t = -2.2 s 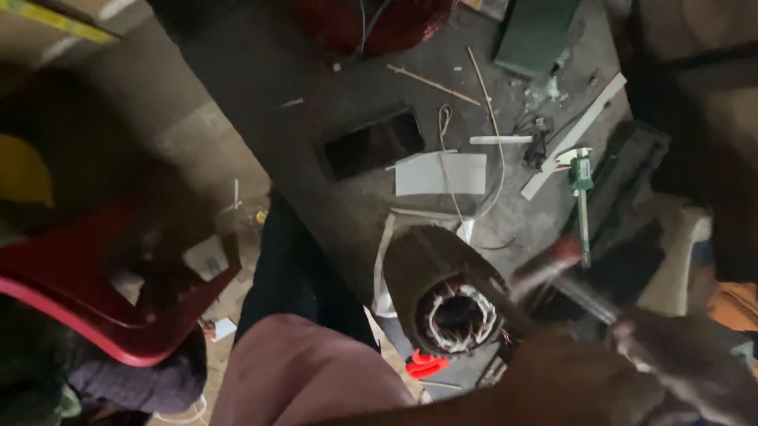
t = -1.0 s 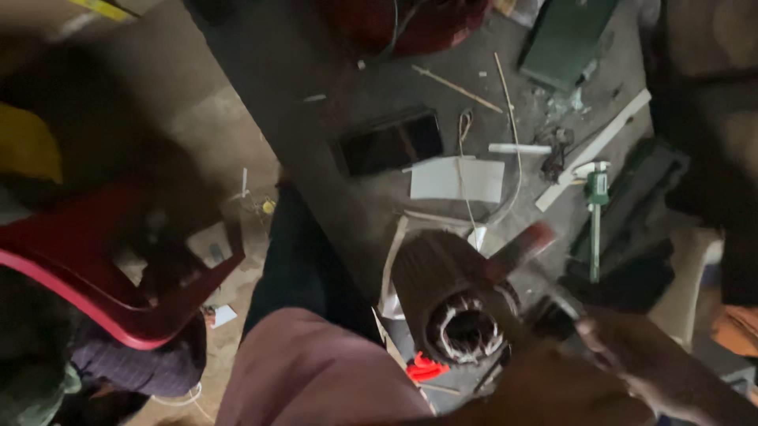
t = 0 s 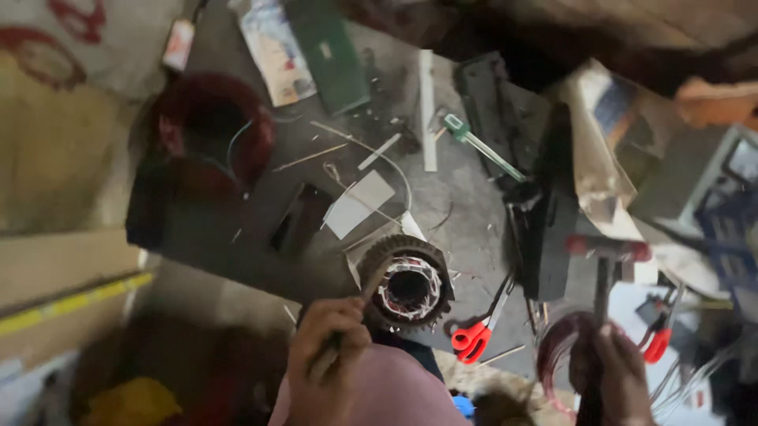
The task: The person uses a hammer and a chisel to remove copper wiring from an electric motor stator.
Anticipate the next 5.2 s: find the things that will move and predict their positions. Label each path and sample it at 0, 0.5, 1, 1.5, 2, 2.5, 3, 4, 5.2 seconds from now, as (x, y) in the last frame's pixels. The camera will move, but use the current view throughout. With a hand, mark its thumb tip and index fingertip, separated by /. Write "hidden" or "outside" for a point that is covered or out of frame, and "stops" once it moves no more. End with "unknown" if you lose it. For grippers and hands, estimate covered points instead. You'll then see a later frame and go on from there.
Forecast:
red-headed hammer: (602, 302) (587, 388) (481, 398) (456, 396) (466, 333) (483, 341) (474, 348) (482, 342) (493, 331)
flat wooden chisel with dark tape: (353, 317) (360, 314) (356, 163) (431, 207) stops
finned motor stator: (404, 282) (404, 282) (404, 282) (404, 282) (418, 289) (427, 285) (444, 290) (448, 283) (449, 282)
left hand: (372, 330)/(363, 334) (361, 324)/(362, 325) (325, 118)/(334, 131) (423, 197)/(408, 172) (413, 276)/(412, 237) (423, 277)/(425, 240) (416, 268)/(426, 239) (423, 318)/(444, 228) (417, 309)/(434, 218)
right hand: (608, 329)/(583, 336) (576, 416)/(551, 420) (469, 423)/(453, 422) outside/(441, 424) (472, 382)/(483, 357) (497, 409)/(498, 354) (475, 390)/(490, 365) (480, 385)/(491, 369) (525, 365)/(519, 332)

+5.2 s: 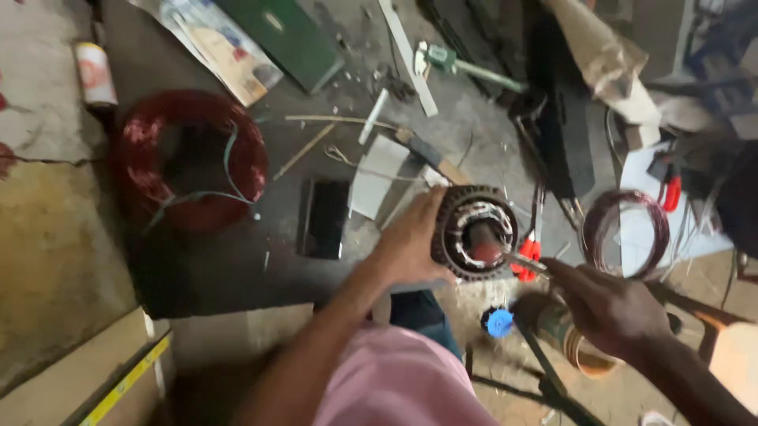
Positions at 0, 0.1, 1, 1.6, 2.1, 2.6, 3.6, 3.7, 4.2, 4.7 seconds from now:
red-headed hammer: (527, 263) (565, 239) (564, 231) (518, 265) (528, 286) (557, 281) (469, 322) (513, 329) (492, 317) (482, 317)
finned motor stator: (474, 232) (471, 214) (459, 225) (465, 224) (462, 239) (479, 227) (469, 233) (469, 230) (470, 236) (470, 238)
left hand: (450, 267)/(443, 174) (442, 269)/(446, 172) (438, 290)/(391, 214) (452, 269)/(429, 184) (478, 288)/(424, 221) (465, 282)/(440, 204) (456, 284)/(444, 200) stops
right hand: (566, 285)/(552, 257) (572, 272)/(565, 250) (548, 263)/(548, 265) (508, 311)/(519, 267) (523, 327)/(539, 293) (540, 334)/(554, 288) (481, 377)/(498, 342) (482, 380)/(500, 342) (461, 368)/(476, 324) (449, 343)/(471, 316)

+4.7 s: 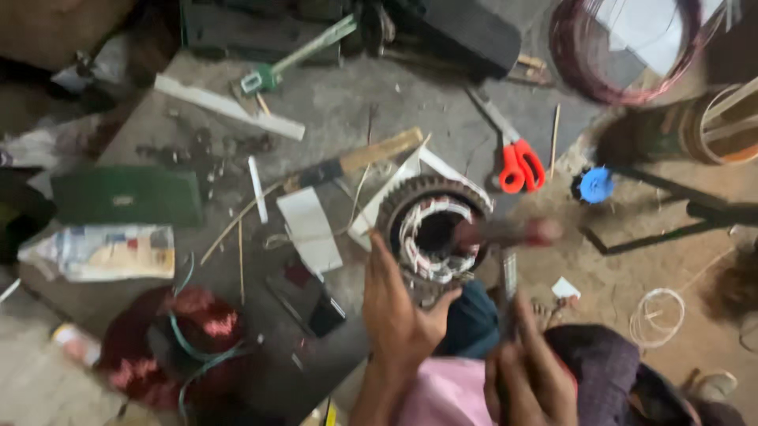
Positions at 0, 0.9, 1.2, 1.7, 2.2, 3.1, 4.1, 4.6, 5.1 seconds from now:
red-headed hammer: (509, 290) (583, 255) (508, 245) (471, 166) (548, 261) (565, 218) (470, 280) (469, 277) (586, 287)
finned motor stator: (434, 232) (436, 222) (436, 223) (421, 215) (436, 203) (425, 218) (433, 213) (434, 207) (422, 219)
left hand: (455, 288)/(372, 229) (440, 300)/(366, 212) (423, 298)/(384, 186) (463, 269)/(358, 246) (425, 271)/(368, 201) (458, 277)/(378, 263) (443, 288)/(373, 225) (434, 284)/(357, 218) (314, 189)/(294, 157)
right hand: (489, 346)/(499, 294) (540, 283)/(524, 272) (484, 257)/(487, 275) (478, 186)/(487, 198) (507, 320)/(508, 288) (559, 257)/(539, 236) (489, 333)/(494, 280) (500, 314)/(487, 276) (578, 326)/(585, 289)

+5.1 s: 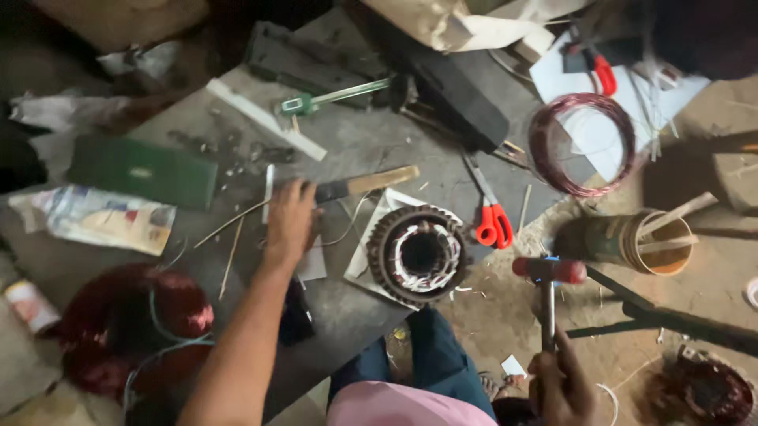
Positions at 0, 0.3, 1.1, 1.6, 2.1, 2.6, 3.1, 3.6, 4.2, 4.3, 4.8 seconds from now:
red-headed hammer: (548, 322) (574, 333) (447, 302) (446, 306) (452, 310) (542, 319) (498, 275) (478, 316) (539, 281) (556, 252) (524, 244)
flat wooden chisel with dark tape: (353, 186) (348, 173) (393, 266) (395, 263) (389, 260) (357, 267) (423, 277) (433, 277) (447, 281) (448, 288) (323, 294)
left hand: (319, 204)/(309, 172) (317, 207)/(304, 187) (360, 298)/(354, 295) (356, 295)/(351, 297) (351, 293)/(346, 294) (370, 327)/(369, 318) (467, 337)/(468, 335) (480, 331)/(488, 337) (496, 339)/(500, 339) (487, 351)/(491, 347) (347, 326)/(357, 324)
right hand: (540, 357)/(547, 325) (561, 374)/(573, 346) (463, 331)/(462, 291) (463, 328)/(460, 288) (479, 335)/(472, 293) (538, 333)/(553, 286) (520, 297)/(510, 254) (522, 314)/(496, 296) (572, 290)/(550, 258) (578, 266)/(559, 219) (537, 258)/(526, 226)

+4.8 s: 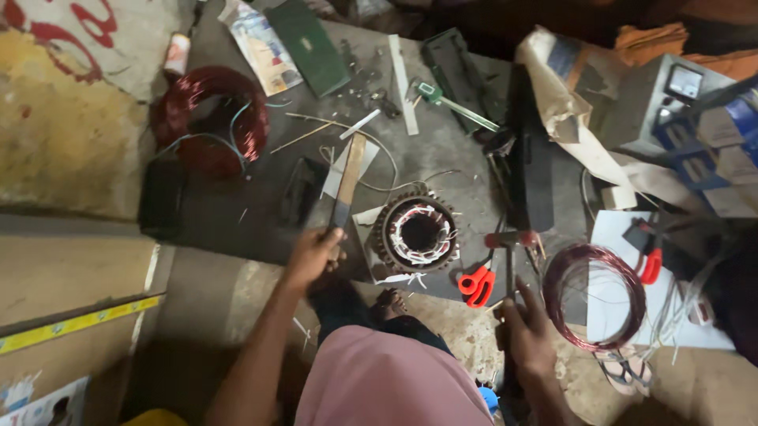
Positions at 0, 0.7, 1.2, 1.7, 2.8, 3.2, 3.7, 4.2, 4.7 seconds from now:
red-headed hammer: (510, 278) (467, 245) (459, 204) (459, 204) (459, 204) (459, 204) (459, 204) (459, 204) (457, 237)
flat wooden chisel with dark tape: (345, 199) (368, 160) (479, 228) (540, 236) (505, 229) (494, 193) (462, 156) (461, 161) (470, 138)
finned motor stator: (417, 232) (417, 232) (417, 232) (417, 228) (436, 218) (438, 218) (420, 196) stops
left hand: (339, 231)/(342, 243) (346, 189)/(348, 191) (422, 251)/(425, 253) (407, 210)/(412, 176) (428, 245)/(433, 239) (434, 224)/(437, 183) (461, 198)/(469, 166) (486, 179)/(482, 176) (504, 134)/(465, 161)
right hand: (508, 304)/(518, 282) (456, 251)/(469, 242) (506, 228)/(494, 218) (537, 235)/(542, 227) (545, 265)/(532, 240) (533, 210)/(514, 193) (444, 142)/(451, 123) (561, 163)/(536, 153) (452, 265)/(467, 260)

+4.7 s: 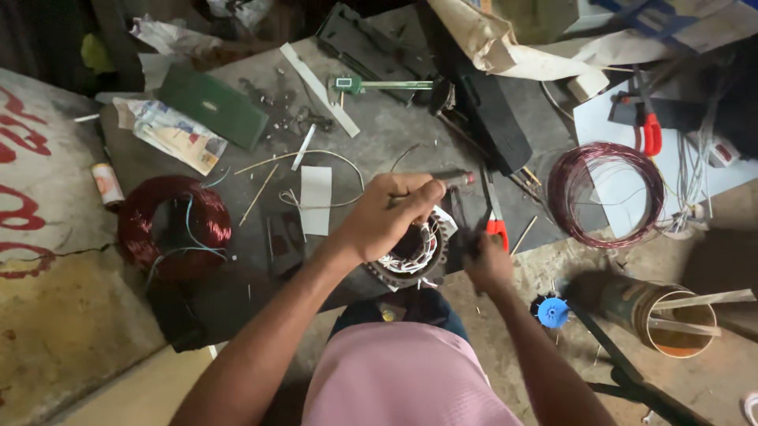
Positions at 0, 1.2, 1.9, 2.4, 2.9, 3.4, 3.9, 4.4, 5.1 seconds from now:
red-headed hammer: (461, 219) (472, 220) (411, 130) (446, 163) (420, 211) (380, 167) (398, 219) (387, 189) (408, 233)
flat wooden chisel with dark tape: (409, 201) (352, 204) (330, 233) (352, 248) (330, 279) (343, 304) (369, 320) (389, 328) (404, 323)
left hand: (441, 188)/(417, 220) (372, 185)/(372, 219) (342, 209)/(356, 229) (363, 219)/(366, 248) (336, 245)/(354, 269) (375, 292)/(358, 298) (418, 315)/(369, 316) (435, 339)/(403, 335) (450, 338)/(416, 335)
right hand: (468, 252)/(481, 240) (474, 253)/(466, 265) (441, 160)/(455, 183) (472, 174)/(482, 184) (455, 207)/(459, 206) (417, 184)/(442, 185) (396, 198)/(415, 192) (402, 191)/(414, 182) (428, 224)/(443, 216)

